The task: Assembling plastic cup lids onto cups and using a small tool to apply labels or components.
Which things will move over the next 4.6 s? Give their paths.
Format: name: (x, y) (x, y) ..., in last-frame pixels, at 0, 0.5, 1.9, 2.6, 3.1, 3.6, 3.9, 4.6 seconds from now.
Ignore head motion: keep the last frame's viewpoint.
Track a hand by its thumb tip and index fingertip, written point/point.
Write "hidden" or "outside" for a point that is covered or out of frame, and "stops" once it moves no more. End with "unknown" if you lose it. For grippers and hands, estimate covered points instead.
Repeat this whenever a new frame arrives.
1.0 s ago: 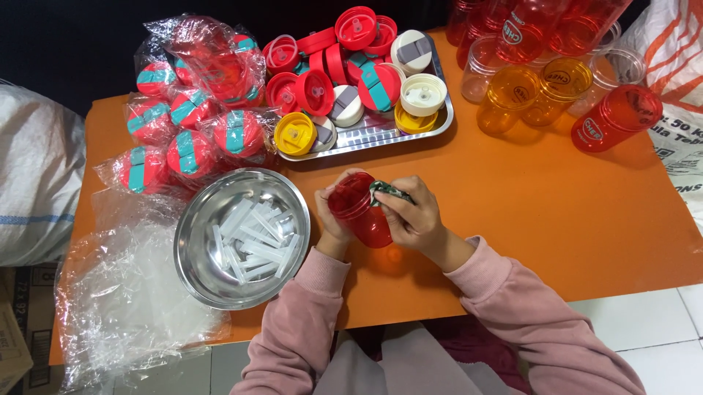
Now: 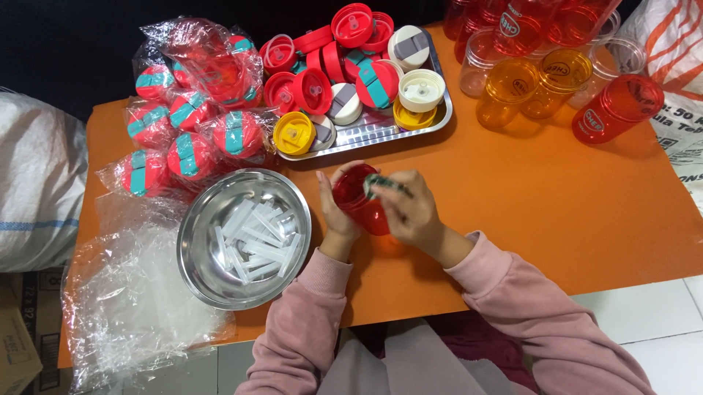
translucent red plastic cup: (362, 201) (360, 201) (360, 189) (349, 188) (366, 186) (359, 168) (360, 168) (376, 175)
green and white patterned cloth: (386, 187) (382, 192) (367, 185) (374, 205) (389, 229) (407, 203) (421, 181) (402, 224)
left hand: (315, 173)/(363, 160) (318, 173)/(363, 161) (334, 173)/(363, 155) (312, 172)/(344, 144) (341, 187)/(342, 147) (373, 184)/(318, 156) (386, 180)/(334, 153) (367, 215)/(335, 172)
right hand: (386, 197)/(373, 188) (382, 202)/(370, 194) (377, 225)/(356, 187) (384, 212)/(371, 167) (407, 164)/(359, 180) (402, 142)/(386, 184) (425, 149)/(415, 152) (416, 158)/(411, 172)

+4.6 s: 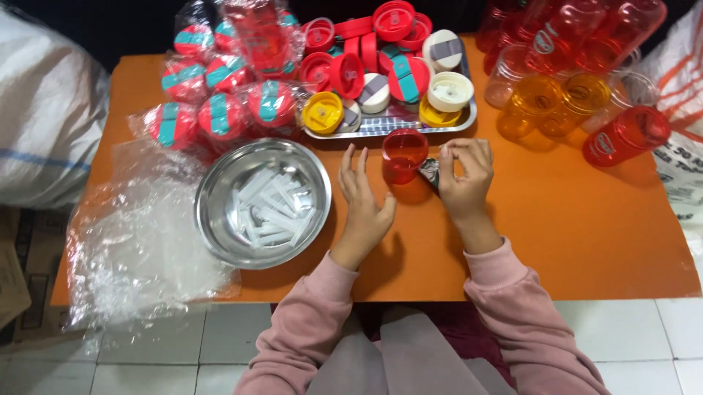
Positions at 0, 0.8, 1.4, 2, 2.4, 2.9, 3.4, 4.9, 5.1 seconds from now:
green and white patterned cloth: (431, 172) (431, 172) (431, 172) (431, 172) (431, 172) (431, 172) (434, 180) (428, 147) (432, 155)
short translucent white straw: hidden hidden hidden hidden (267, 208) (317, 203) (350, 155) (401, 163) (412, 168)
left hand: (388, 196)/(367, 149) (282, 243)/(263, 207) (257, 213)/(232, 191) (261, 211)/(247, 197) (258, 209)/(267, 190) (301, 198)/(310, 188) (360, 156)/(352, 134) (404, 170)/(407, 157) (412, 180)/(408, 159)
right hand: (447, 146)/(439, 159) (299, 244)/(266, 192) (278, 197)/(275, 181) (271, 206)/(270, 204) (275, 211)/(289, 225) (387, 195)/(386, 180) (429, 196)/(435, 167) (420, 151)/(409, 138) (438, 145)/(422, 143)

